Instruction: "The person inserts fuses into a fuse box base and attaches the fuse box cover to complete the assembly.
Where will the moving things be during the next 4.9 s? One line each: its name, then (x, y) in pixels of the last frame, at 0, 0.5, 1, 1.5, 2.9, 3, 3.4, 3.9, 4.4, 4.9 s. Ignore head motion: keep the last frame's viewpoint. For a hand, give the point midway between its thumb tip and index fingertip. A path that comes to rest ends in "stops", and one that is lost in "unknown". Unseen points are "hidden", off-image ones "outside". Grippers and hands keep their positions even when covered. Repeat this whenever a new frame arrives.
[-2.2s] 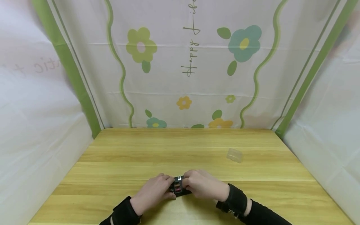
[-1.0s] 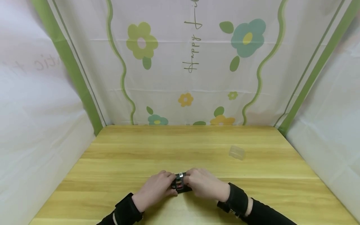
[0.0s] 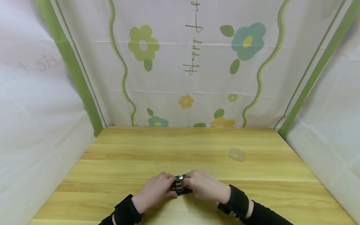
right hand: (189, 190) (194, 181) (222, 158) (236, 149) (241, 157) (241, 157) (240, 156) (239, 155) (239, 154) (237, 153)

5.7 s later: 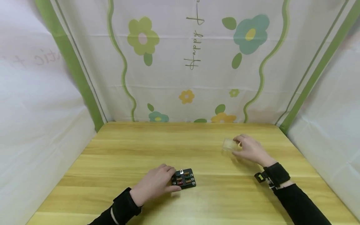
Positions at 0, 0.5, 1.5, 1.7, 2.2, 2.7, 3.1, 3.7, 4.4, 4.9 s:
clear plastic fuse box cover: (230, 146) (224, 148) (208, 153) (207, 153) (202, 153) (197, 156) (192, 159) (185, 166) (181, 174) (182, 177)
left hand: (178, 182) (177, 173) (176, 160) (178, 159) (182, 158) (186, 159) (186, 160) (182, 170) (178, 179) (178, 182)
right hand: (234, 148) (229, 150) (212, 156) (210, 156) (205, 156) (200, 158) (195, 161) (188, 168) (185, 177) (185, 179)

